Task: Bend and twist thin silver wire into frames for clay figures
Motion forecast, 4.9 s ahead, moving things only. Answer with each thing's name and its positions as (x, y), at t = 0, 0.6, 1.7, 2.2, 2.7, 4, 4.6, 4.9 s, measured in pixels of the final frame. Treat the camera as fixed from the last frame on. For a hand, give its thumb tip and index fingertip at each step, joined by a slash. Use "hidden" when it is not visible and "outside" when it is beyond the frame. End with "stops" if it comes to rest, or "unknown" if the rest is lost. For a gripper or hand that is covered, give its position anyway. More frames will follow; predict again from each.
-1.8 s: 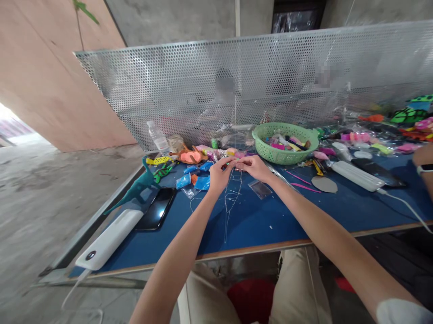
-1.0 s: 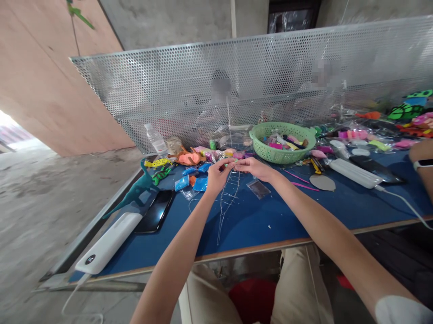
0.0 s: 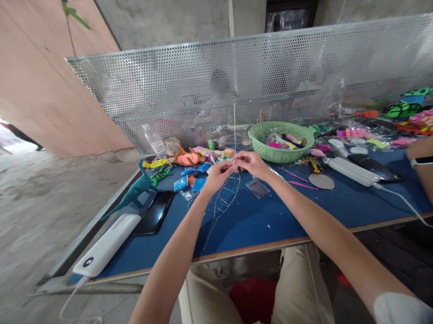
silver wire figure frame: (227, 193) (233, 191) (233, 191) (240, 194) (250, 201) (247, 201) (246, 199) (243, 193)
left hand: (238, 167)/(238, 167) (234, 165)/(235, 170) (232, 169)/(236, 169) (234, 175)/(236, 173) (236, 177)/(243, 173) (236, 176)/(237, 174) (237, 173)/(235, 172) (231, 167)/(232, 166)
right hand: (234, 162)/(232, 162) (235, 158)/(235, 158) (235, 164)/(238, 167) (236, 168)/(240, 171) (237, 171)/(237, 174) (236, 168)/(232, 169) (236, 169)/(231, 166) (234, 166)/(230, 160)

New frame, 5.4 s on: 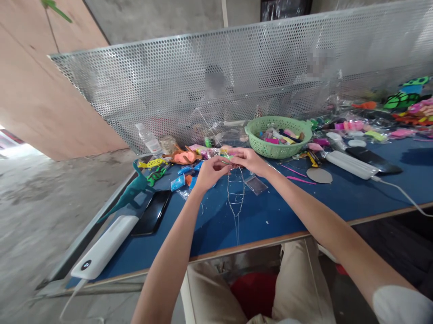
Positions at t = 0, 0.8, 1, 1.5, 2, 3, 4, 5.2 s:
silver wire figure frame: (235, 189) (232, 190) (235, 189) (234, 189) (226, 188) (229, 189) (225, 188) (228, 189)
left hand: (232, 167)/(230, 165) (231, 168)/(231, 166) (232, 170)/(232, 165) (230, 164)/(229, 166) (228, 162)/(227, 164) (229, 162)/(227, 164) (225, 162)/(229, 158) (227, 166)/(229, 158)
right hand: (230, 161)/(226, 154) (232, 164)/(233, 163) (232, 163)/(233, 162) (229, 161)/(230, 162) (230, 163)/(230, 166) (227, 163)/(227, 168) (227, 162)/(228, 165) (229, 158)/(229, 158)

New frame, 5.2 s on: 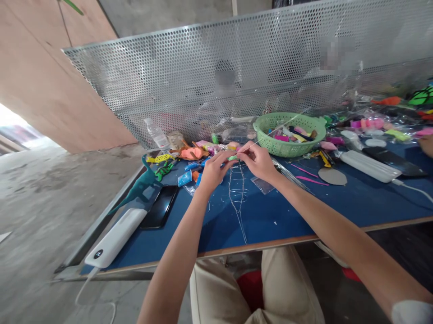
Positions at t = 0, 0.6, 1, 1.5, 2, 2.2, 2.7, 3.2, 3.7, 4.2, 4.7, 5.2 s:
silver wire figure frame: (236, 186) (238, 188) (239, 188) (246, 194) (242, 190) (241, 190) (238, 188) (238, 187) (236, 186) (241, 189) stops
left hand: (235, 163)/(238, 155) (235, 162)/(237, 153) (237, 161)/(233, 148) (244, 168)/(239, 157) (240, 165)/(237, 156) (237, 163)/(236, 156) (234, 162)/(234, 156) (235, 161)/(233, 160) (233, 159)/(232, 156) (238, 163)/(239, 160) (239, 163)/(242, 163) (241, 166)/(245, 166)
right hand: (237, 155)/(238, 155) (238, 154)/(239, 155) (239, 152)/(241, 154) (236, 159)/(237, 161) (238, 154)/(239, 156) (237, 153)/(238, 155) (239, 153)/(237, 155) (238, 152)/(237, 154) (235, 155)/(236, 152) (239, 160)/(238, 158) (241, 160)/(242, 162) (242, 165)/(244, 163)

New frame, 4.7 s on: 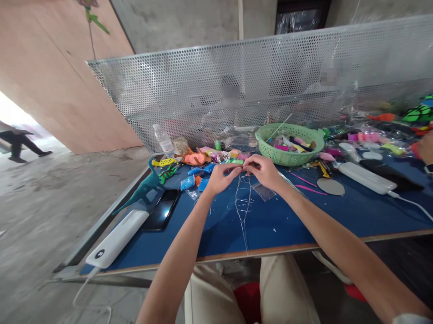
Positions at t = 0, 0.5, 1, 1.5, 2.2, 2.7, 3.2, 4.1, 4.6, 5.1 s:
left hand: (241, 169)/(244, 169) (244, 172)/(248, 172) (244, 172)/(247, 172) (245, 170)/(245, 169) (242, 170)/(247, 167) (245, 172)/(245, 171) (242, 172)/(241, 176) (244, 174)/(244, 175) (247, 178)/(243, 177) (241, 170)/(241, 174)
right hand: (244, 167)/(244, 169) (245, 171)/(246, 170) (245, 174)/(246, 173) (244, 171)/(242, 171) (247, 169)/(247, 168) (247, 169)/(247, 170) (247, 169)/(244, 171) (246, 171)/(246, 175) (246, 173)/(246, 178) (245, 170)/(242, 173)

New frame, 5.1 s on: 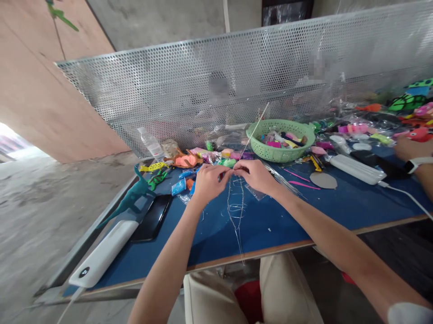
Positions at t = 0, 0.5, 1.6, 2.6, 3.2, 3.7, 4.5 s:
silver wire figure frame: (235, 197) (229, 193) (232, 189) (228, 185) (227, 179) (227, 179) (232, 179)
left hand: (231, 171)/(232, 175) (231, 167)/(232, 167) (234, 165)/(235, 166) (234, 161)/(229, 162) (240, 154)/(239, 159) (240, 157)/(242, 154) (235, 159)/(243, 156)
right hand: (235, 171)/(233, 174) (236, 167)/(233, 169) (241, 163)/(235, 165) (239, 161)/(237, 165) (245, 155)/(241, 157) (244, 156)/(243, 159) (245, 159)/(242, 161)

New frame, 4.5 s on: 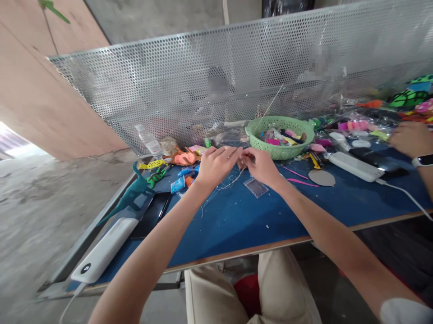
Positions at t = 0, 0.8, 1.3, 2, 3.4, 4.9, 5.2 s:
silver wire figure frame: (230, 177) (228, 177) (224, 176) (230, 172) (220, 176) (223, 179) (224, 178)
left hand: (233, 157)/(241, 154) (231, 158)/(237, 148) (224, 151)/(230, 150) (223, 181)/(228, 159) (213, 188)/(220, 163) (216, 185)/(219, 167) (225, 196)/(222, 165)
right hand: (243, 158)/(240, 160) (242, 159)/(234, 160) (242, 155)/(240, 157) (243, 154)/(242, 157) (234, 165)/(235, 161) (235, 169)/(234, 172) (234, 169)/(232, 172)

